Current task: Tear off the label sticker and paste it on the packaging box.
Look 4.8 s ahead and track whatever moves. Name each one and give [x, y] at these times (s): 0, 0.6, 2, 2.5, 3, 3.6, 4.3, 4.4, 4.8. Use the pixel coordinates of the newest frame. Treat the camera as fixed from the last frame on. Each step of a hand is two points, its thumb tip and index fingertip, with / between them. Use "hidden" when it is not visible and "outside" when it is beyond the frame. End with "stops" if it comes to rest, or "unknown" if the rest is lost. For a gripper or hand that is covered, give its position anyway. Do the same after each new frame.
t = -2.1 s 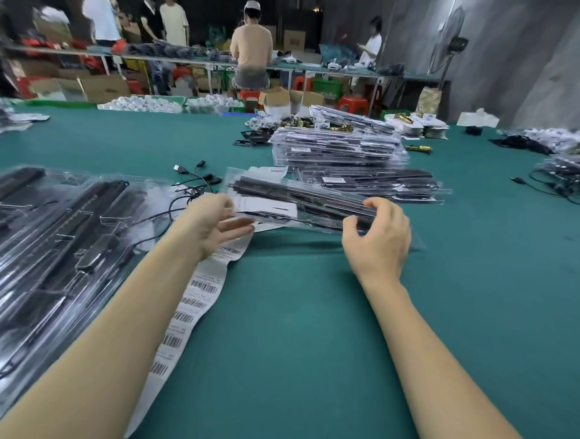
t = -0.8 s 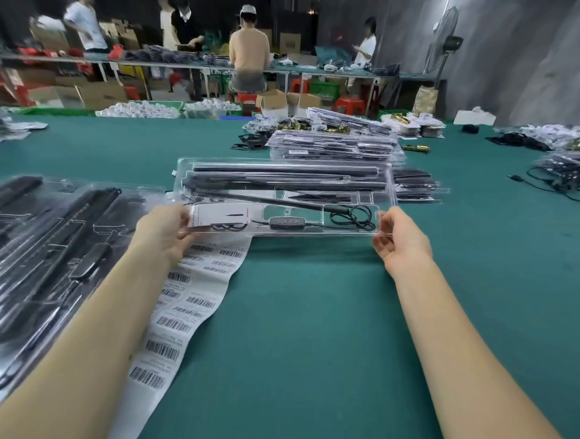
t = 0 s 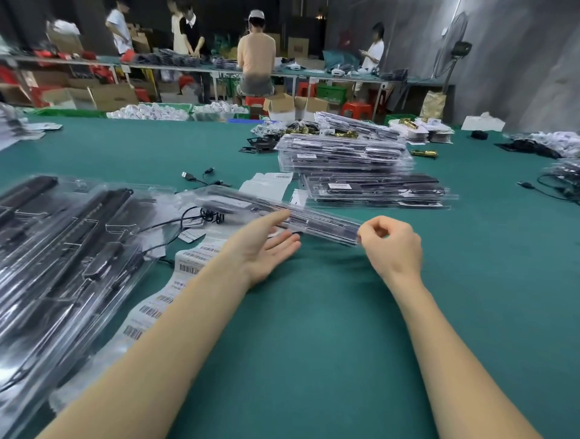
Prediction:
clear plastic blister package with black parts: [285, 217] [273, 215] [327, 182] [389, 236] [380, 242] stops
long white barcode label sheet: [188, 270] [188, 270] [188, 270] [216, 286] [216, 291] [203, 292] [206, 286] stops
left hand: [293, 215]/[287, 224] [274, 224]/[271, 222] [278, 196]/[278, 207] [231, 253]/[210, 244] [229, 248]/[213, 237] [228, 223]/[234, 219] [238, 233]/[246, 225] [244, 227]/[248, 227] [248, 216]/[249, 223]
right hand: [368, 228]/[363, 237] [379, 235]/[379, 253] [329, 155]/[332, 168] [383, 239]/[388, 244] [280, 238]/[278, 240] [246, 248]/[245, 232] [250, 233]/[251, 224] stops

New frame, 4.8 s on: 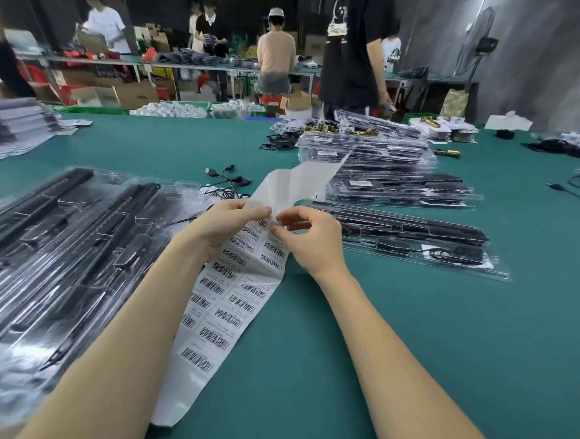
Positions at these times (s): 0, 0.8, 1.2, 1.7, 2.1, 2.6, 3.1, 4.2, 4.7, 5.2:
clear plastic blister package with black parts: [405, 239] [405, 239] [405, 239] [405, 239] [405, 239] [405, 239] [392, 240] stops
long white barcode label sheet: [239, 274] [250, 271] [257, 268] [267, 269] stops
small barcode sticker: hidden [282, 225] [278, 221] [314, 177] [308, 190] [341, 188] [351, 223] [337, 245] [336, 247] [341, 249]
left hand: [272, 210]/[272, 217] [267, 200]/[269, 218] [253, 206]/[255, 218] [309, 185]/[300, 185] [304, 200]/[298, 203] [319, 229]/[302, 196] [333, 262]/[324, 246] [329, 262]/[331, 247] [328, 264]/[331, 252] [328, 263]/[332, 253]
right hand: [272, 225]/[277, 220] [273, 214]/[273, 211] [265, 223]/[267, 221] [313, 190]/[320, 188] [311, 196]/[321, 183] [345, 194]/[346, 196] [359, 220]/[362, 222] [336, 236]/[342, 240] [336, 237]/[342, 241] [342, 237]/[345, 232]

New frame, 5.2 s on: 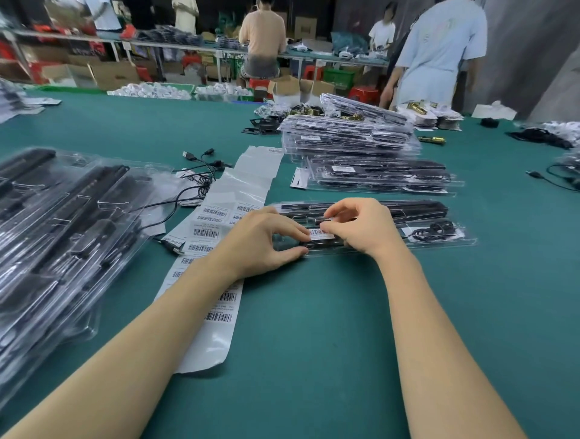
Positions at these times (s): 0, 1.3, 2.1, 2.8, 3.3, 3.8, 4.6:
clear plastic blister package with black parts: [372, 226] [372, 228] [380, 216] [375, 200] [382, 166] stops
small barcode sticker: [320, 234] [317, 234] [331, 218] [314, 190] [331, 164] stops
left hand: [306, 249]/[311, 239] [284, 201]/[272, 212] [327, 217]/[298, 202] [295, 186]/[293, 184] [318, 158]/[319, 161] [344, 168]/[316, 158] [257, 211]/[253, 213]
right hand: [321, 223]/[325, 218] [339, 217]/[331, 203] [335, 202]/[326, 195] [345, 195]/[334, 197] [325, 213]/[313, 218] [323, 214]/[311, 218] [312, 216]/[309, 214]

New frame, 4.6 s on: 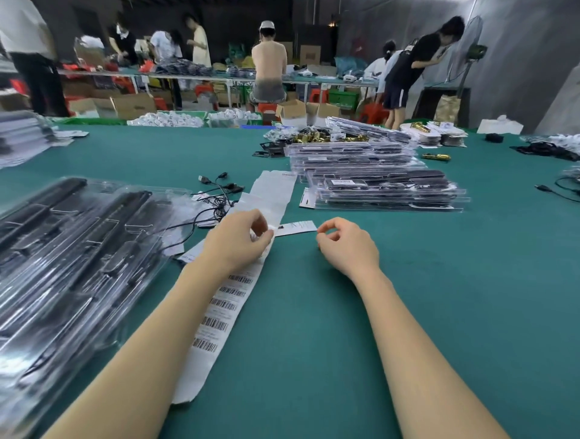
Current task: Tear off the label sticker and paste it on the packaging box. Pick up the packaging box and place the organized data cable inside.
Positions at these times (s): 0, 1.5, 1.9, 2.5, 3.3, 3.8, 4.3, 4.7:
clear plastic blister package with black parts: [92, 270] [89, 280] [90, 275] [268, 249] [274, 268] [263, 264] [262, 173] [273, 197]
right hand: [321, 234]/[318, 232] [148, 235]/[160, 243] [132, 237]/[156, 247] [273, 212]/[272, 210] [341, 210]/[323, 214] [353, 212]/[344, 224] [353, 207]/[332, 234] [292, 247]/[277, 187]

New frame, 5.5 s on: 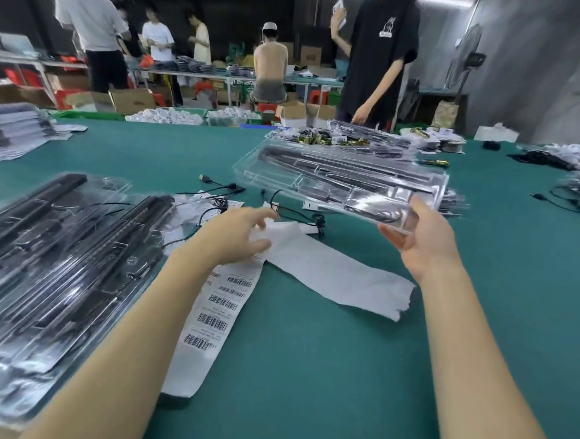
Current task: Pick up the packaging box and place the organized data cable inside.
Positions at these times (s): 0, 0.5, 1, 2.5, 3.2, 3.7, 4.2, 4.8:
clear plastic blister package with black parts: [344, 183] [340, 199] [373, 231] [385, 236] stops
coiled black USB cable: [310, 221] [276, 241] [286, 237] [287, 210] [288, 201] [305, 206] [290, 204] [304, 217]
left hand: [270, 238]/[278, 221] [285, 226]/[285, 237] [297, 246]/[315, 240] [288, 223]/[287, 209] [291, 205]/[289, 197] [306, 204]/[307, 203] [297, 201]/[293, 203] [314, 218]/[309, 213]
right hand: [409, 194]/[399, 196] [433, 223]/[431, 219] [442, 232]/[465, 229] [309, 206]/[309, 186] [322, 210]/[321, 228] [301, 206]/[308, 219] [326, 254]/[329, 255] [326, 211]/[323, 208]

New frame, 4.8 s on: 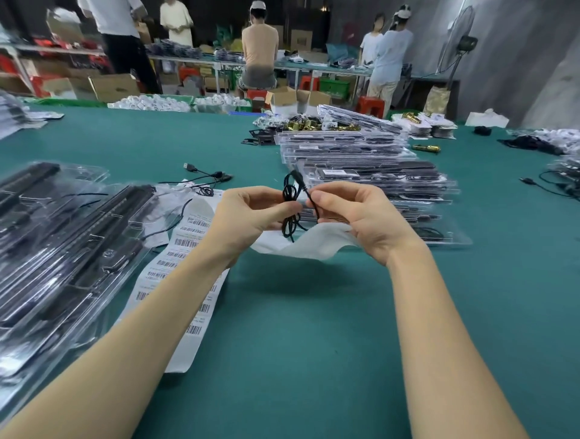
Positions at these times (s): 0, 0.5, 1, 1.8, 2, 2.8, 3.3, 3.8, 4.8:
coiled black USB cable: [292, 205] [286, 200] [286, 201] [289, 209] [290, 215] [300, 221] [314, 223] [324, 228] [327, 259]
left hand: [301, 205]/[296, 200] [294, 207]/[288, 197] [294, 204]/[290, 183] [290, 205]/[285, 203] [291, 212]/[288, 200] [295, 224]/[304, 215] [299, 232]/[306, 213] [309, 231]/[318, 222] [313, 256]/[317, 248]
right hand: [314, 198]/[311, 194] [306, 209]/[296, 204] [302, 201]/[299, 195] [298, 220]/[289, 203] [298, 223]/[291, 212] [310, 231]/[305, 212] [322, 228]/[318, 216] [323, 236]/[317, 226] [325, 238]/[317, 225]

